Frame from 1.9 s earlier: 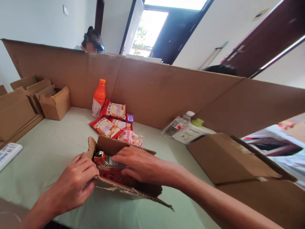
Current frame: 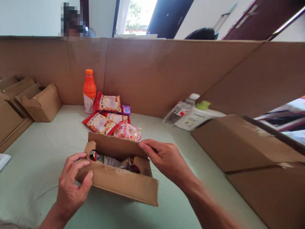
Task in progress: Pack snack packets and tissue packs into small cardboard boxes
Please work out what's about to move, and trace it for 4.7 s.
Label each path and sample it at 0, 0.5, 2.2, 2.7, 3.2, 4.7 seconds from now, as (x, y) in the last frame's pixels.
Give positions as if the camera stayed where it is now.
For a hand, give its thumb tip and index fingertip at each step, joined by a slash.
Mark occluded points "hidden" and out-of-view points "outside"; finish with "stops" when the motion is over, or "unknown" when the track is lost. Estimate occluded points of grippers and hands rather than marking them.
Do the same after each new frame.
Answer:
small cardboard box: (119, 170) (117, 171) (253, 133) (205, 148) stops
small cardboard box: (43, 104) (43, 104) (43, 104) (43, 104) (45, 106) (109, 167)
left hand: (87, 169)/(90, 164) (86, 164)/(88, 156) unknown
right hand: (140, 144)/(137, 151) (138, 188)/(127, 164) (223, 139)/(238, 130) (122, 178)/(118, 168) (120, 177)/(116, 166) unknown

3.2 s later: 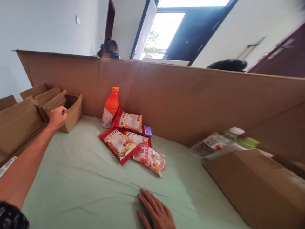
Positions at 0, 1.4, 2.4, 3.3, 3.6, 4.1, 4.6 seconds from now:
small cardboard box: (68, 113) (131, 199) (137, 206) (142, 211) (144, 212) (138, 204) (132, 200)
red-edged snack packet: (119, 144) (119, 144) (230, 130) (119, 201) (133, 208) (133, 208) hidden
left hand: (66, 114)/(68, 113) (98, 223)/(86, 190) outside/(94, 207) (104, 215)/(108, 204) (100, 218)/(103, 204) (103, 209)/(104, 198) (104, 196)/(110, 187)

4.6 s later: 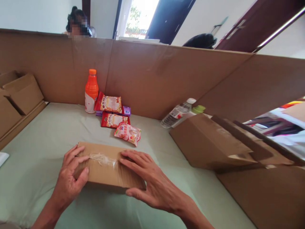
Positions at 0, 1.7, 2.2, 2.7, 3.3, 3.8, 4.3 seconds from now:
small cardboard box: (110, 167) hidden hidden (228, 178) stops
small cardboard box: (9, 116) (9, 116) outside (43, 139) (97, 158) (97, 159) (97, 161)
left hand: (83, 166)/(89, 159) (104, 192)/(110, 178) outside (21, 150)/(23, 148) (71, 175)/(59, 144) unknown

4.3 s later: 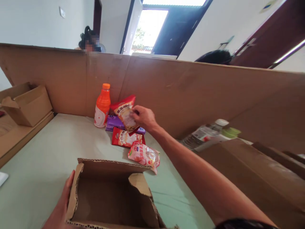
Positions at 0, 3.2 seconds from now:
small cardboard box: (112, 197) (121, 202)
red-edged snack packet: (126, 113) (101, 192)
pink snack packet: (144, 156) (101, 221)
left hand: outside/(71, 175) outside/(83, 176)
right hand: (132, 112)/(132, 115) (115, 227)/outside

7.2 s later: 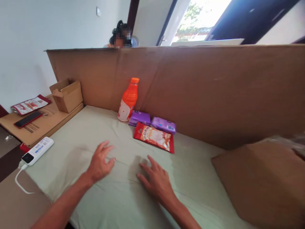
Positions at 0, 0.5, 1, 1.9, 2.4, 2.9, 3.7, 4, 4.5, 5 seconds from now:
small cardboard box: (67, 95) (70, 95) (107, 129) (134, 169) (137, 171) (136, 170) (137, 171) (137, 170) stops
narrow red snack packet: (154, 137) (154, 137) (154, 137) (154, 137) (158, 145) outside (134, 156) (131, 165) (123, 163) (123, 157)
left hand: (111, 158)/(113, 147) (66, 89)/(64, 87) (88, 133)/(88, 135) (105, 177)/(99, 145) (107, 182)/(103, 148) (102, 178)/(101, 141) (106, 181)/(104, 145) (108, 182)/(106, 146) (109, 180)/(107, 146) (110, 183)/(109, 147)
right hand: (143, 172)/(142, 165) (136, 174)/(133, 164) (140, 168)/(138, 161) (164, 144)/(159, 137) (162, 147)/(161, 147) (282, 146)/(282, 132) (150, 161)/(147, 165) (152, 171)/(149, 176) (133, 172)/(132, 174) (129, 173)/(126, 172)

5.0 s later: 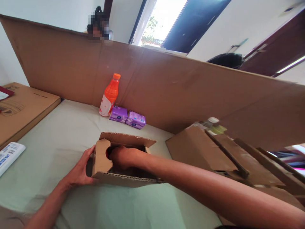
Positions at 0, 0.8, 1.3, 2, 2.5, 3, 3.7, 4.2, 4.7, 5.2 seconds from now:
small cardboard box: (123, 162) (119, 160) (117, 162) (115, 162) (218, 221) (227, 211) (244, 218) stops
narrow red snack packet: (111, 153) (127, 163) hidden hidden hidden hidden hidden hidden hidden hidden
left hand: (101, 183)/(96, 146) (106, 172)/(104, 150) (103, 165)/(104, 147) (101, 162)/(108, 154) (119, 179)/(121, 168) (111, 184)/(116, 177) (114, 188)/(119, 182) (114, 190)/(119, 183) (139, 148)/(138, 140) outside
right hand: (117, 168)/(113, 167) (158, 182)/(150, 160) (145, 157)/(139, 147) (139, 190)/(128, 154) outside outside (156, 221)/(153, 206) (157, 226)/(154, 211) outside/(155, 226) outside

